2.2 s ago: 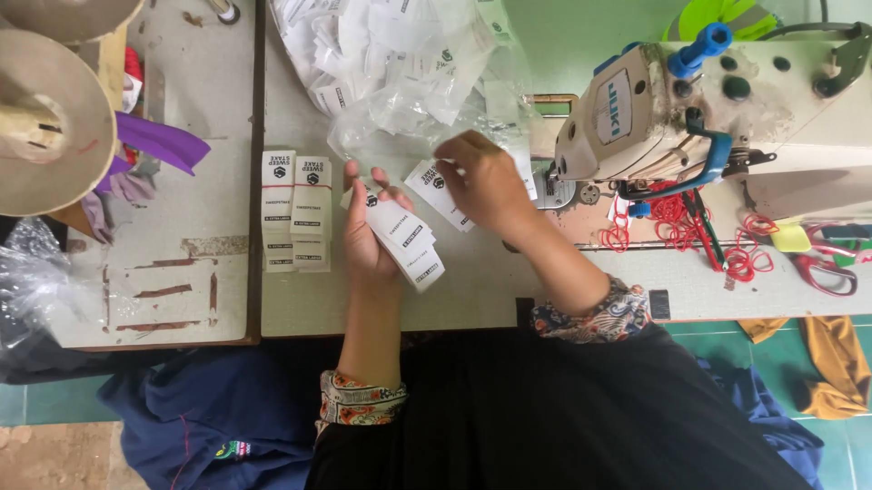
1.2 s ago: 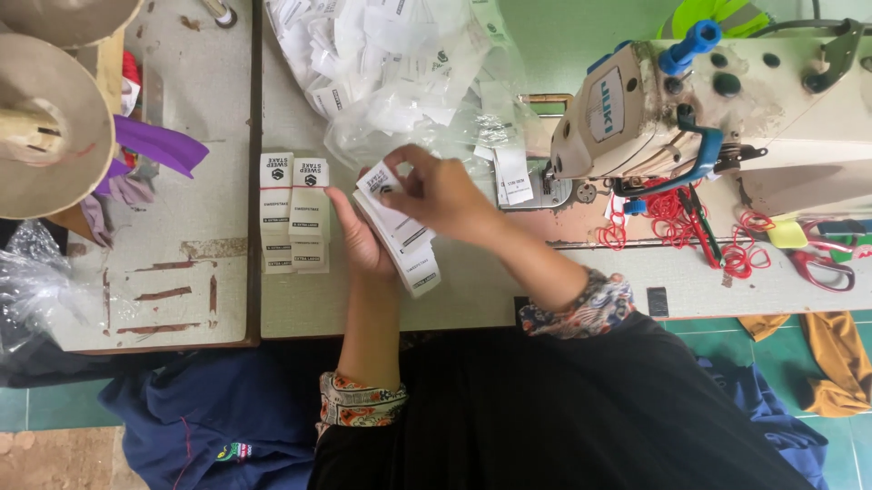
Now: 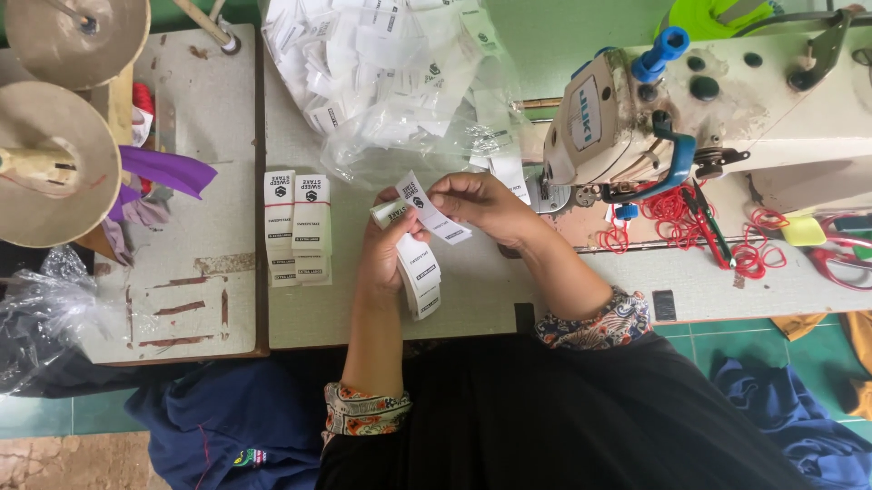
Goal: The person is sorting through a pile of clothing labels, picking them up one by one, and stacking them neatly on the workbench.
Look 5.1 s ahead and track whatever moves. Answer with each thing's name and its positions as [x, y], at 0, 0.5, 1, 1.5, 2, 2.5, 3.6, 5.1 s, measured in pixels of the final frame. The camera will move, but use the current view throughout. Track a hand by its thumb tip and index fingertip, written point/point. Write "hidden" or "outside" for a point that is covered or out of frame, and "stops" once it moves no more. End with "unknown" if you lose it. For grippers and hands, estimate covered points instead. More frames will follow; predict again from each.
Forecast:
stack of white clothing labels: [414, 263] [414, 263] [397, 250] [388, 225] [401, 247] [404, 252] [407, 259] [398, 246]
white printed clothing label: [432, 210] [430, 210] [391, 240] hidden hidden hidden hidden hidden
small bunch of white labels: [507, 174] [507, 174] [507, 174] [507, 174] [491, 171] [444, 207] hidden hidden
left hand: [418, 209]/[397, 193] [419, 209]/[401, 195] [360, 195]/[360, 183] [354, 196]/[355, 182] [359, 197]/[362, 187] [366, 195]/[368, 187] [346, 196]/[376, 181] [339, 199]/[364, 187]
right hand: [430, 198]/[425, 205] [424, 209]/[420, 194] [387, 222]/[395, 213] [395, 260]/[381, 225] [477, 185]/[481, 158] [455, 205]/[456, 189] [388, 213]/[383, 191] [444, 183]/[434, 177]

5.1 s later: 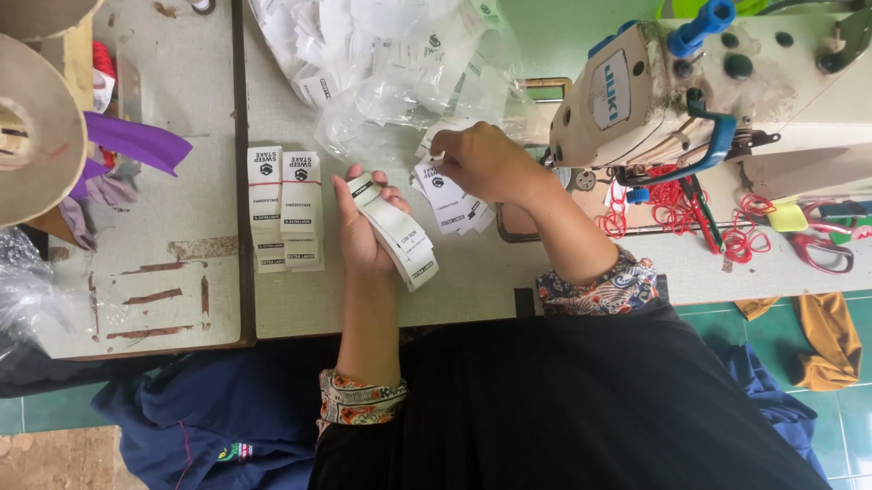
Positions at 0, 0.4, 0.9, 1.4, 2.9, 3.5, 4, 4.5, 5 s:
stack of white clothing labels: [395, 231] [406, 248] [400, 231] [399, 234] [399, 239] [403, 246] [398, 235] stops
white printed clothing label: [444, 193] [404, 221] [394, 222] [394, 223] hidden hidden hidden hidden hidden
white printed clothing label: hidden hidden [443, 202] [448, 196] [397, 232] hidden hidden hidden hidden
white printed clothing label: hidden hidden hidden hidden [449, 195] [426, 215] [392, 227] stops
left hand: [333, 180]/[359, 168] [348, 174]/[377, 164] [345, 177]/[363, 166] [336, 182]/[367, 171] [365, 181]/[361, 166] [352, 174]/[368, 165] [347, 177]/[360, 167] stops
right hand: [447, 165]/[436, 159] [391, 176]/[380, 179] [436, 187]/[450, 177] [440, 181]/[445, 177] [437, 184]/[436, 167] [411, 180]/[405, 182] [435, 197]/[448, 188] [445, 199]/[443, 181] [439, 196]/[435, 194]

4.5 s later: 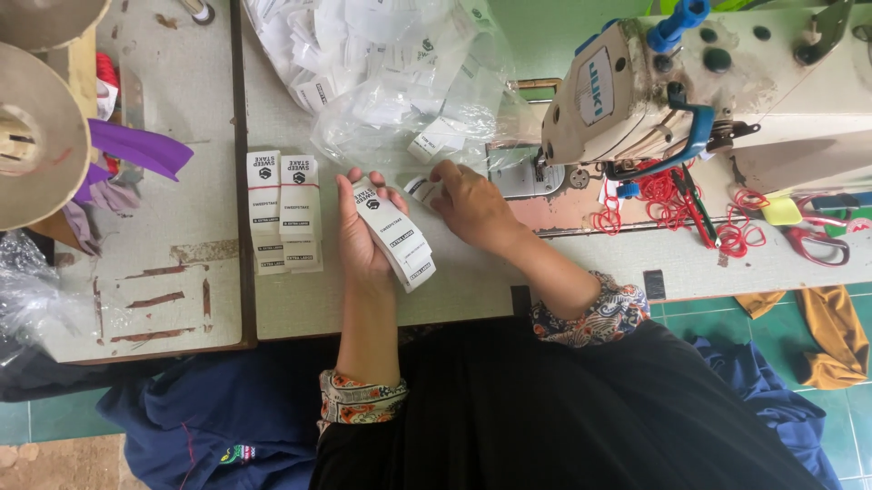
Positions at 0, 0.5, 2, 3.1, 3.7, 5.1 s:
stack of white clothing labels: [394, 233] [395, 234] [394, 235] [406, 241] stops
white printed clothing label: [431, 195] [428, 202] [391, 227] [413, 237] [406, 224] [404, 231]
left hand: [339, 179]/[359, 171] [341, 180]/[361, 173] [347, 182]/[364, 172] [408, 206]/[376, 171] [352, 177]/[373, 164] [370, 178]/[365, 169]
right hand: [440, 199]/[438, 181] [433, 195]/[430, 194] [393, 228]/[386, 237] [415, 204]/[424, 212] [392, 196]/[377, 183] [396, 207]/[380, 186]

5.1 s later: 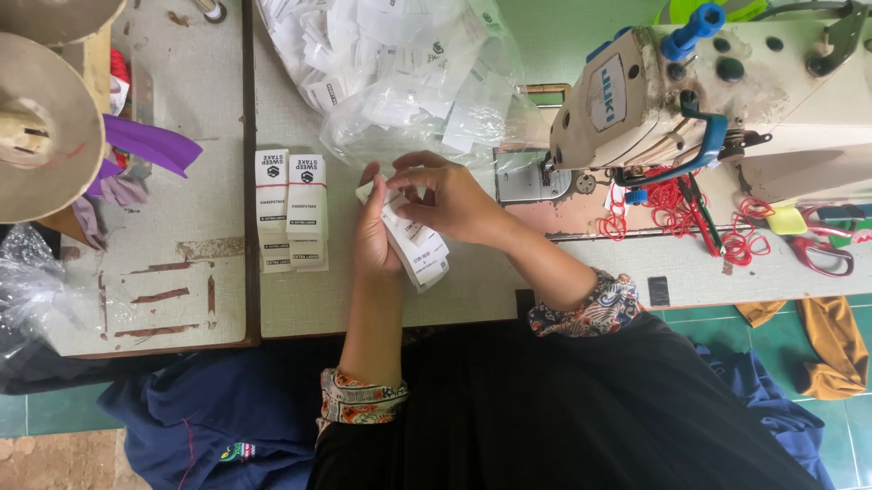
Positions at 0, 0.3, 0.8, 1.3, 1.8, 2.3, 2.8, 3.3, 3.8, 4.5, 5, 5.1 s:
stack of white clothing labels: [413, 242] [394, 222] [387, 222] [391, 229] [392, 225] [394, 226] [395, 230] [402, 223] [399, 233] [416, 232] stops
handful of loose white labels: hidden hidden hidden hidden hidden [420, 94] [464, 168] [500, 164] [533, 155] [488, 184] stops
white printed clothing label: hidden hidden hidden hidden hidden hidden hidden hidden hidden [446, 154] [409, 214] [408, 213]
left hand: [379, 178]/[374, 169] [356, 175]/[362, 172] [355, 180]/[348, 169] [363, 193]/[347, 162] [369, 194]/[358, 163] [372, 193]/[362, 162] [372, 193]/[362, 162] [375, 176]/[370, 157] [384, 189]/[376, 164] [409, 192]/[391, 166] [381, 178]/[388, 167] [376, 177]/[387, 166]
right hand: [404, 207]/[389, 186] [381, 267]/[383, 192] [414, 252]/[379, 215] [413, 199]/[399, 202] [406, 107]/[394, 98] [400, 108]/[401, 110] [473, 230]/[448, 221] [462, 209]/[452, 164] [480, 211]/[462, 189] [464, 179]/[458, 177] [423, 241]/[425, 236] [421, 242]/[419, 234]

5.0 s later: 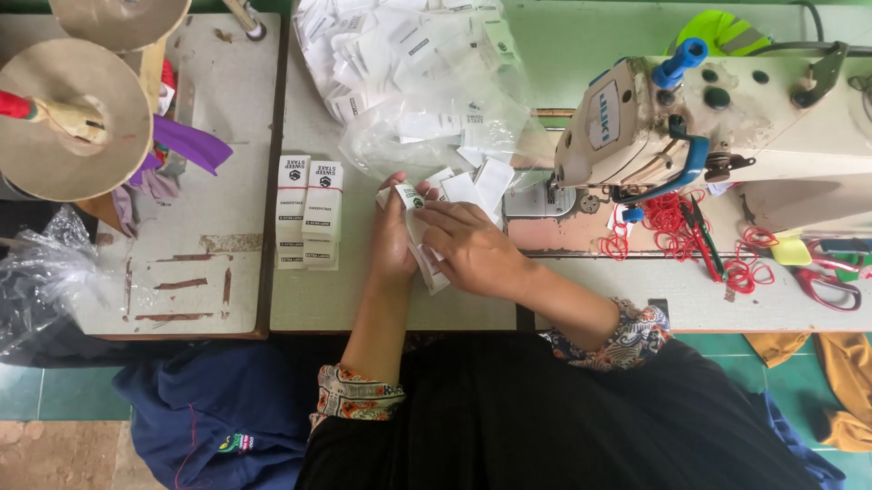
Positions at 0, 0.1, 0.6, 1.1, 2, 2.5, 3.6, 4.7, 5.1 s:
stack of white clothing labels: [418, 240] [417, 240] [420, 234] [400, 220] [410, 236] [419, 240] [431, 248] [432, 248] [420, 243]
white printed clothing label: [416, 220] [415, 220] [420, 231] [400, 220] [410, 236] [419, 240] hidden hidden hidden
white printed clothing label: hidden hidden hidden hidden [466, 190] [451, 195] [449, 208] [452, 209] [417, 208]
left hand: [393, 187]/[400, 177] [388, 186]/[399, 176] [383, 187]/[383, 174] [366, 183]/[361, 168] [367, 185]/[375, 176] [402, 187]/[394, 176] [441, 207]/[414, 187] [441, 206]/[412, 187] [369, 174]/[417, 161]
right hand: [426, 245]/[428, 240] [425, 246]/[423, 239] [454, 241]/[424, 235] [422, 235]/[412, 215] [470, 215]/[471, 199] [459, 187]/[455, 187] [462, 191]/[456, 197] [466, 183]/[457, 189] [425, 204]/[421, 146]

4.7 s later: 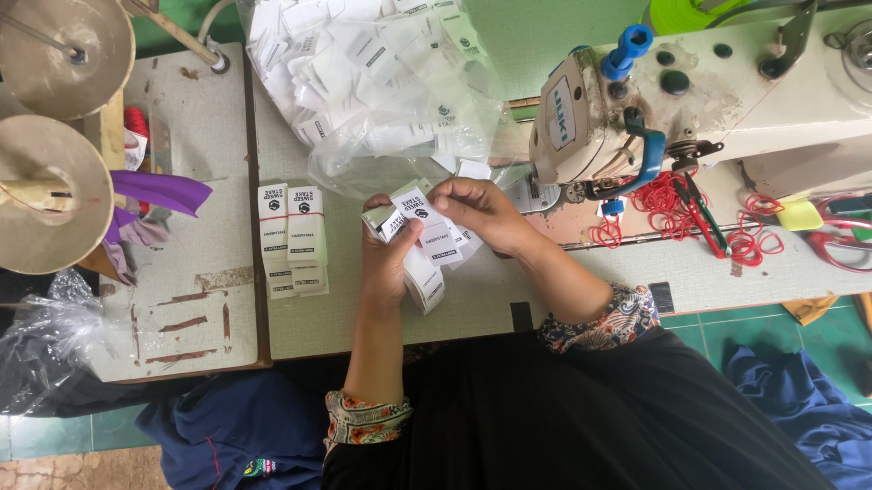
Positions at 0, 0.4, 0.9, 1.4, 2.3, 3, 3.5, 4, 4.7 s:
stack of white clothing labels: [414, 264] [400, 261] [372, 234] [386, 245] [391, 253] [389, 251] [390, 251] [384, 258] [388, 259]
white printed clothing label: [426, 225] [387, 232] [372, 234] [386, 245] [389, 248] hidden hidden hidden hidden
white printed clothing label: hidden hidden hidden hidden [422, 210] [374, 240] [388, 246] [382, 253] [385, 254]
left hand: [418, 221]/[386, 205] [338, 201]/[388, 178] [345, 209]/[352, 193] [335, 211]/[340, 197] [353, 205]/[361, 191] [323, 213]/[353, 196] [343, 209]/[350, 200] [346, 214]/[349, 201] [365, 215]/[355, 199]
right hand: [434, 199]/[427, 206] [394, 226]/[381, 169] [374, 299]/[358, 236] [395, 255]/[386, 213] [433, 197]/[431, 190] [410, 303]/[365, 243] [409, 246]/[388, 211] [435, 212]/[408, 192] [431, 205]/[413, 193]

